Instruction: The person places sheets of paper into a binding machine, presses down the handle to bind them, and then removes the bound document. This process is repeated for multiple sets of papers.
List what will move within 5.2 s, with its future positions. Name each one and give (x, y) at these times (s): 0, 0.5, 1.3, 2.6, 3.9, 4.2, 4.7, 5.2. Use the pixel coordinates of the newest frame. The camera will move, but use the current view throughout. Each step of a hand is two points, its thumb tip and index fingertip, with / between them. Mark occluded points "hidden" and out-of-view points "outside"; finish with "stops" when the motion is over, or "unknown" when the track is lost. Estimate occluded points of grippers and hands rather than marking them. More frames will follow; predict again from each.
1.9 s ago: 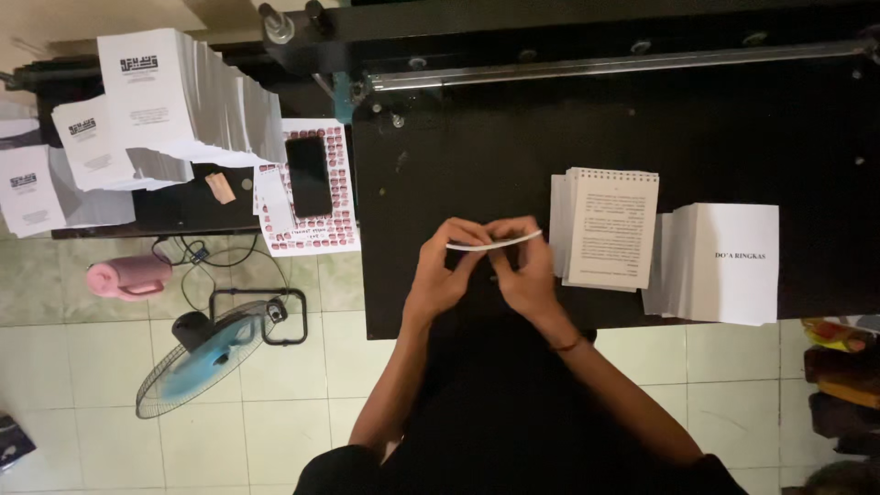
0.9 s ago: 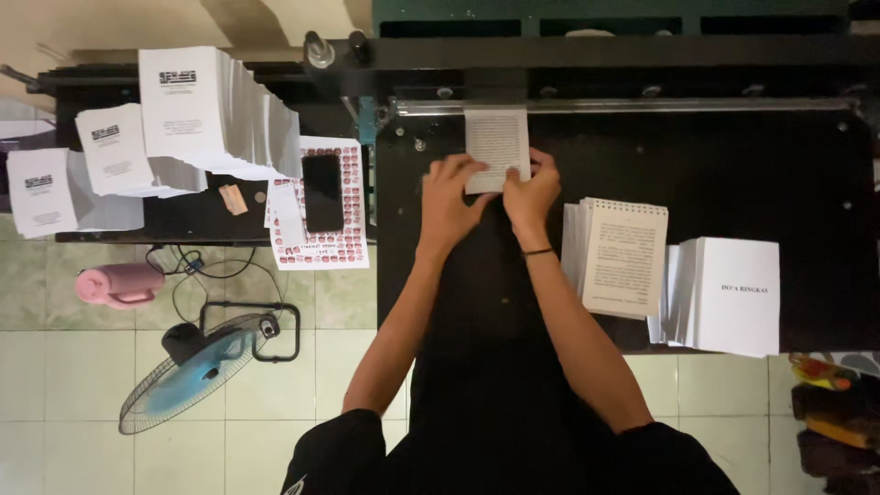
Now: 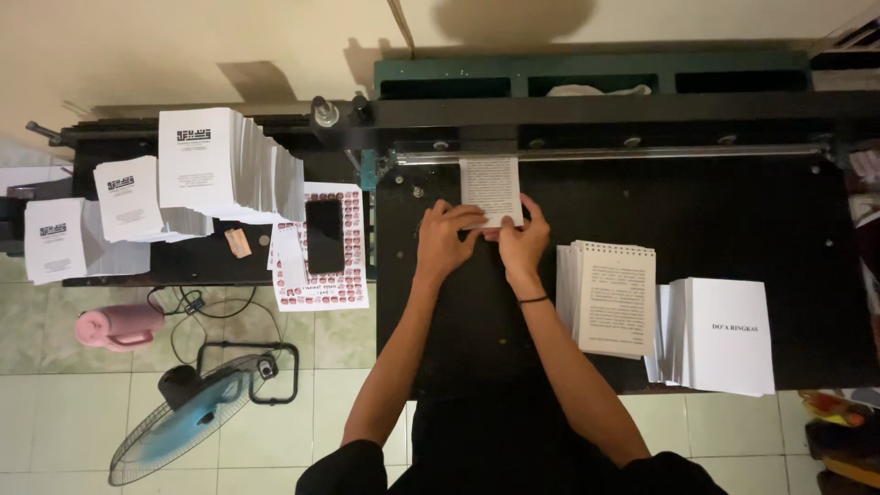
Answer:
set of printed pages: (491, 190) (493, 189) (507, 284) (644, 289) (621, 295) stops
set of pages with title cover: (730, 336) (730, 336) (730, 336) (730, 336) (733, 315) (732, 315) (738, 325) (566, 331)
left hand: (479, 234)/(485, 225) (481, 231)/(486, 221) (505, 297)/(490, 274) (616, 347)/(591, 277) (666, 280)/(676, 282) (670, 288)/(680, 290) (685, 310)/(695, 303) (558, 328)/(555, 325)
right hand: (503, 220)/(519, 194) (505, 218)/(520, 191) (527, 330)/(538, 309) (724, 333)/(772, 313) (723, 336)/(727, 326) (721, 334)/(727, 320) (751, 339)/(759, 324) (601, 350)/(656, 323)

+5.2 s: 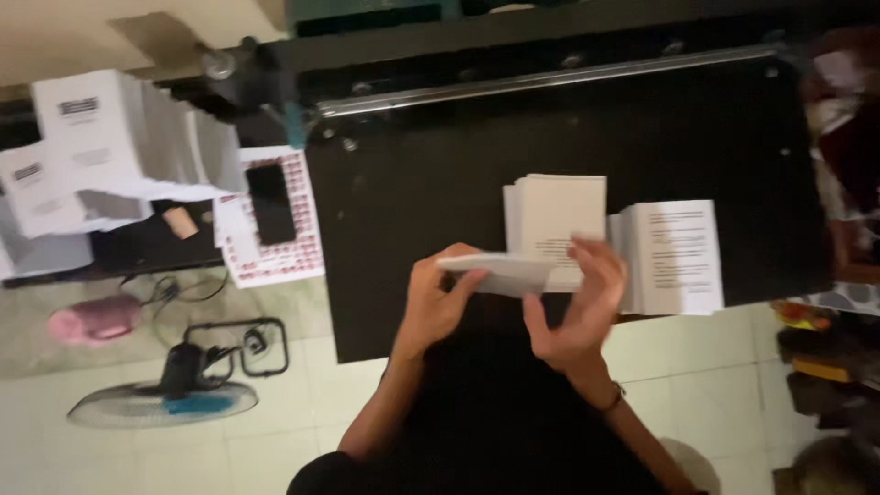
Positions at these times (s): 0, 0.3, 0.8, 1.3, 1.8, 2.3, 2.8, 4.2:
set of pages with title cover: (498, 271) (443, 270) (436, 170) (429, 138) (427, 131) (429, 130) (427, 131) (448, 176)
left hand: (487, 269)/(486, 267) (436, 271)/(430, 270) (430, 191)/(411, 180) (421, 189)/(416, 165) (416, 176)/(417, 166) (421, 176)/(422, 170) (421, 173)/(421, 173) (347, 158)/(348, 152)
right hand: (526, 287)/(578, 252) (442, 268)/(448, 266) (448, 204)/(465, 178) (451, 156)/(463, 137) (444, 144)/(456, 124) (448, 166)/(460, 138) (450, 166)/(463, 139) (452, 212)/(467, 192)

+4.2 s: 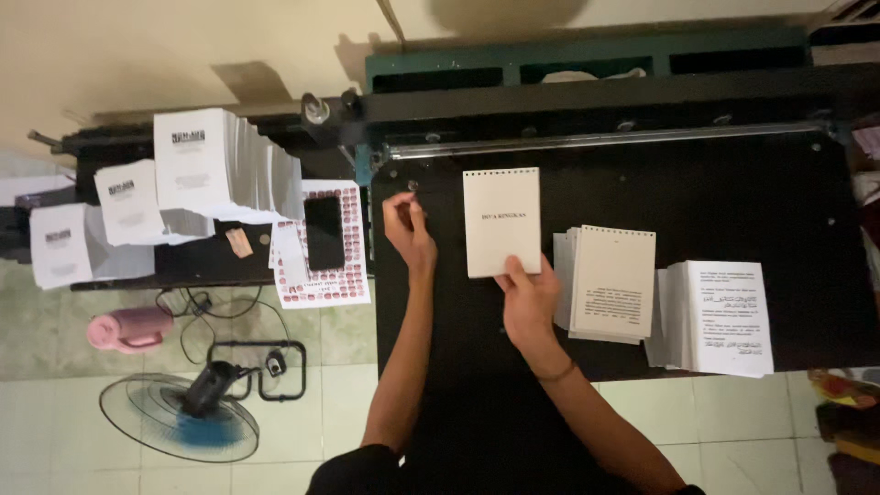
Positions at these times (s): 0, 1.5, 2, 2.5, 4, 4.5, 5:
set of pages with title cover: (502, 223) (617, 282) stops
set of printed pages: (729, 318) (730, 297) (739, 291) (735, 294) (521, 285) (494, 316) (497, 309)
left hand: (413, 202)/(414, 196) (442, 204)/(441, 202) (439, 203)/(440, 202) (439, 203)/(441, 201) (505, 291)/(501, 286) (491, 318)/(486, 314) (490, 303)/(490, 305)
right hand: (507, 257)/(521, 239) (693, 314)/(716, 307) (719, 313)/(723, 299) (697, 313)/(722, 299) (524, 335)/(521, 311) (493, 312)/(494, 306) (501, 306)/(499, 302)

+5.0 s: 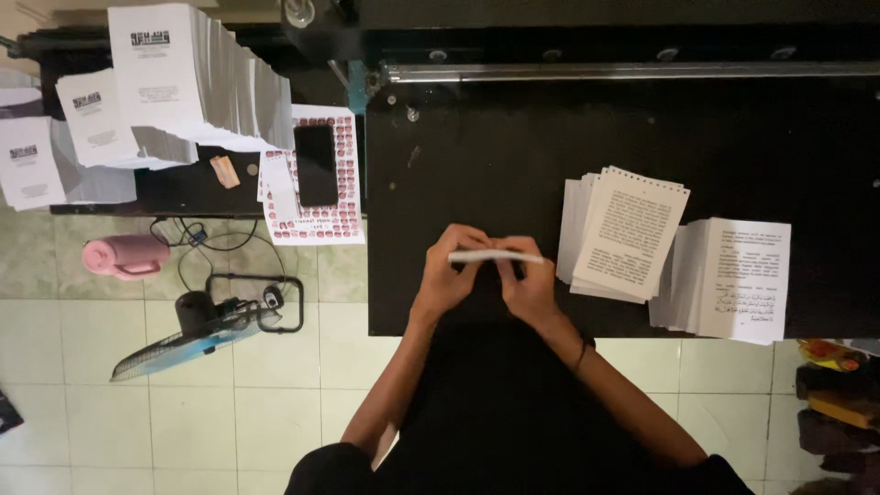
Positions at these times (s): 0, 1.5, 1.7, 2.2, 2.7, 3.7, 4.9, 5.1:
set of printed pages: (495, 256) (494, 112) (495, 112) (495, 115) (494, 114) (495, 112) (672, 229) (621, 231)
left hand: (489, 249)/(488, 251) (482, 158)/(484, 148) (481, 158)/(481, 148) (481, 160)/(481, 153) (481, 160)/(478, 155) (480, 159)/(474, 151) (492, 227)/(480, 207) (530, 242)/(530, 221)
right hand: (500, 253)/(498, 248) (507, 130)/(527, 109) (503, 133)/(525, 106) (511, 159)/(532, 122) (513, 157)/(535, 122) (508, 143)/(537, 123) (597, 339)/(640, 255) (564, 297)/(600, 249)

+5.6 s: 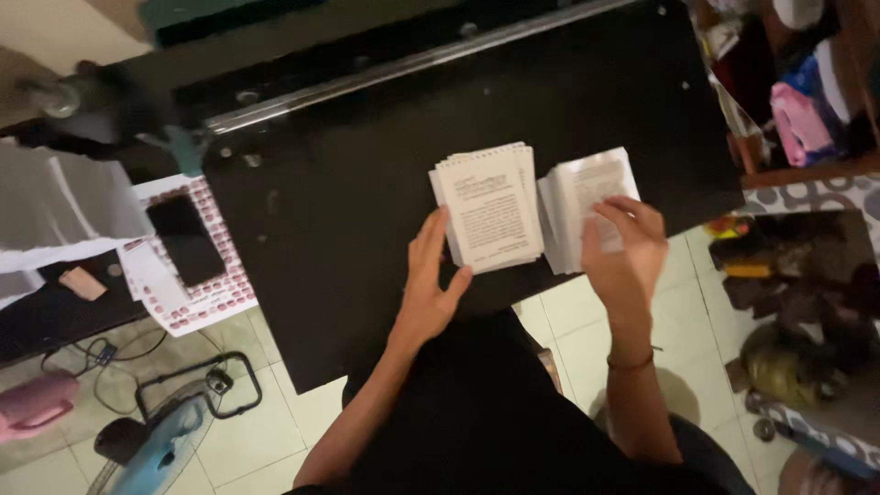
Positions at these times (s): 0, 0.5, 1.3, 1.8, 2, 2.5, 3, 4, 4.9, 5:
set of printed pages: (600, 195) (600, 193) (599, 194) (398, 245) (379, 278) (387, 277) (345, 161) (335, 129) stops
left hand: (469, 268)/(444, 209) (446, 253)/(414, 209) (417, 250)/(404, 229) (398, 277)/(388, 266) (361, 287)/(360, 285) (373, 278)/(364, 278) (339, 185)/(327, 170) (334, 177)/(332, 171) (328, 182)/(327, 179) (326, 183)/(325, 179)
right hand: (585, 222)/(595, 209) (572, 214)/(594, 199) (610, 221)/(610, 201) (406, 317)/(413, 289) (378, 286)/(398, 238) (374, 274)/(372, 268) (364, 192)/(377, 164) (357, 140)/(367, 115) (369, 169)/(377, 130) (370, 169)/(379, 130)

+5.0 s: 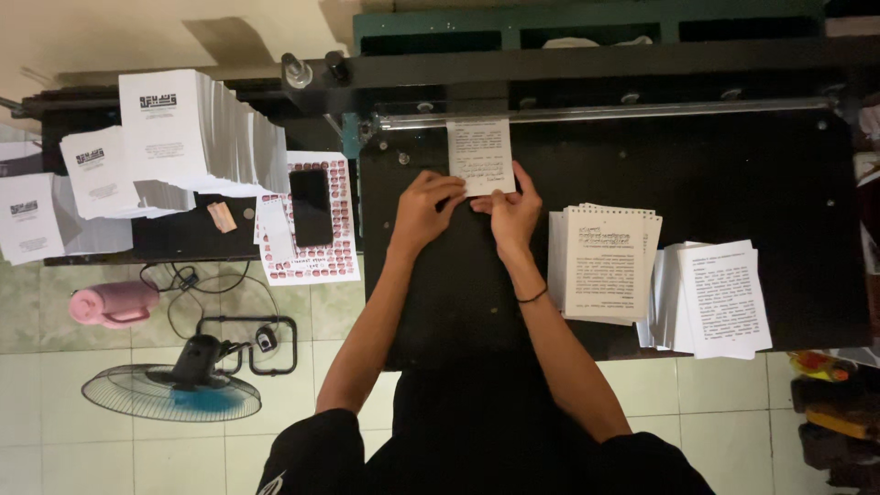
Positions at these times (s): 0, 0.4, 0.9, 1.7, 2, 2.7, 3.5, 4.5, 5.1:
set of printed pages: (481, 157) (480, 156) (480, 156) (482, 159) (487, 213) (602, 261) (619, 263) stops
set of printed pages: (726, 300) (726, 300) (726, 300) (726, 300) (726, 300) (726, 300) (726, 300) (720, 274) (727, 281)
left hand: (463, 196)/(465, 192) (463, 195)/(462, 193) (464, 196)/(463, 194) (452, 186)/(450, 175) (418, 182)/(439, 171) (530, 245)/(513, 225) (607, 277)/(576, 219) (569, 258)/(540, 217) (566, 258)/(537, 219)
right hand: (499, 195)/(518, 163) (498, 194)/(516, 163) (497, 195)/(519, 163) (488, 182)/(508, 173) (494, 245)/(512, 229) (622, 323)/(644, 306) (634, 269)/(660, 247) (686, 270)/(724, 271) (728, 277)/(743, 269)

